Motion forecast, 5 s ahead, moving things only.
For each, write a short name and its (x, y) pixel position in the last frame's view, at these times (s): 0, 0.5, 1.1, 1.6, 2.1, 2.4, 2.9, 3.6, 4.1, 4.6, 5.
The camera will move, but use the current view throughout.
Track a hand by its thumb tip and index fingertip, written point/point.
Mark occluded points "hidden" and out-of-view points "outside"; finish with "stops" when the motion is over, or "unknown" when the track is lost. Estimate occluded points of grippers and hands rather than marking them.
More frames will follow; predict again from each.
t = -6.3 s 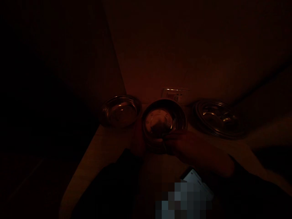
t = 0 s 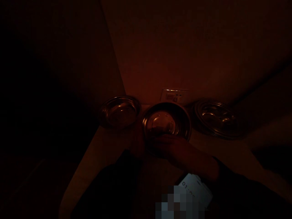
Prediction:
round steel plate: (167, 127) (168, 132) (167, 142) (167, 141) (166, 140) (167, 140) (167, 140) (167, 139) stops
dark cloth: (155, 145) (161, 148) (166, 153) (167, 143) (165, 146) (165, 144) (166, 143) (169, 137) (169, 142) (163, 128) (168, 130)
right hand: (161, 150)/(151, 149) (166, 152)/(156, 153) (169, 155)/(159, 154) (170, 149)/(161, 129) (170, 144)/(159, 137) (168, 138)/(163, 132) (169, 143)/(162, 140) (172, 129)/(164, 122) (167, 130)/(162, 127) (173, 121)/(166, 120) (176, 126)/(168, 112)

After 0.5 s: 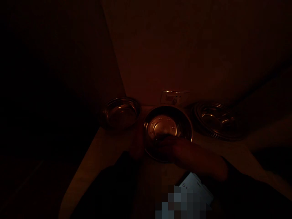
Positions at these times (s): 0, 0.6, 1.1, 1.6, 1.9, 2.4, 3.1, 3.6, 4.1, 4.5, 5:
round steel plate: (168, 133) (167, 143) (167, 142) (166, 142) (167, 141) (167, 141) stops
dark cloth: (161, 149) (166, 155) (167, 144) (165, 148) (165, 145) (166, 145) (169, 139) (169, 143) (163, 129) (168, 131) (175, 132)
left hand: (142, 120)/(150, 121) (147, 124)/(151, 124) (146, 125)/(151, 122) (146, 124)/(152, 122) (146, 125)/(151, 122) (146, 125)/(151, 122) (146, 124)/(145, 117) (155, 129)/(154, 125) (159, 136)/(152, 117) (165, 143)/(160, 126) (149, 124)/(147, 120)
right hand: (166, 153)/(156, 155) (169, 156)/(159, 156) (170, 150)/(161, 130) (170, 145)/(159, 139) (168, 139)/(163, 133) (169, 144)/(162, 141) (172, 130)/(164, 123) (168, 132)/(162, 129) (173, 122)/(166, 121) (176, 127)/(168, 113) (178, 124)/(171, 115)

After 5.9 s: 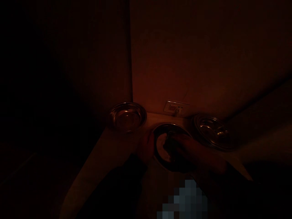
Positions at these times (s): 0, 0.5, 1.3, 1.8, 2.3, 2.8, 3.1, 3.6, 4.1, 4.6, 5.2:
dark cloth: (172, 147) (164, 154) (165, 154) (168, 143) (166, 155) (171, 145) (180, 155) (162, 151) (176, 157) (170, 144) (165, 144)
right hand: (176, 146)/(168, 137) (169, 158)/(151, 153) (169, 158)/(154, 156) (170, 142)/(164, 136) (173, 161)/(156, 159) (174, 142)/(167, 139) (186, 155)/(177, 157) (166, 151)/(154, 146) (182, 163)/(168, 161) (173, 143)/(164, 140) unknown

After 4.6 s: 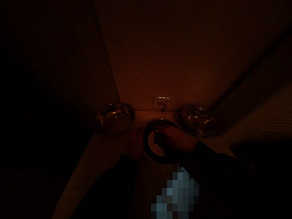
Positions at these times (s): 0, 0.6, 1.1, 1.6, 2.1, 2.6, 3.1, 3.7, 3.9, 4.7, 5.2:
dark cloth: (160, 139) (156, 140) (152, 141) (153, 146) (153, 139) (167, 144) (153, 146) (165, 141) (161, 139) (153, 145) (154, 141)

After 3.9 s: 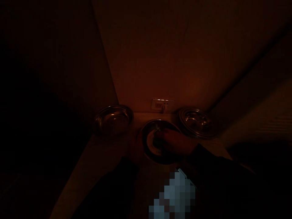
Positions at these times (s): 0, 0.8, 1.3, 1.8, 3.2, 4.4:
dark cloth: (159, 141) (151, 147) (152, 143) (162, 154) (159, 152) (166, 144)
right hand: (163, 143)/(154, 139) (155, 148)/(148, 144) (152, 142)/(147, 138) (169, 158)/(159, 160) (162, 157)/(152, 159) (169, 144)/(161, 143)

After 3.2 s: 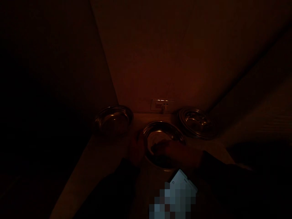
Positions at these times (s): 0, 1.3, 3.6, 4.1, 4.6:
round steel plate: (163, 145) (162, 142) (160, 147) (157, 146) (158, 138)
dark cloth: (159, 153) (166, 145) (148, 164) (155, 171) (147, 152)
right hand: (162, 158)/(152, 160) (169, 145)/(161, 144) (149, 173)/(141, 163) (161, 182)/(150, 172) (147, 161)/(140, 148)

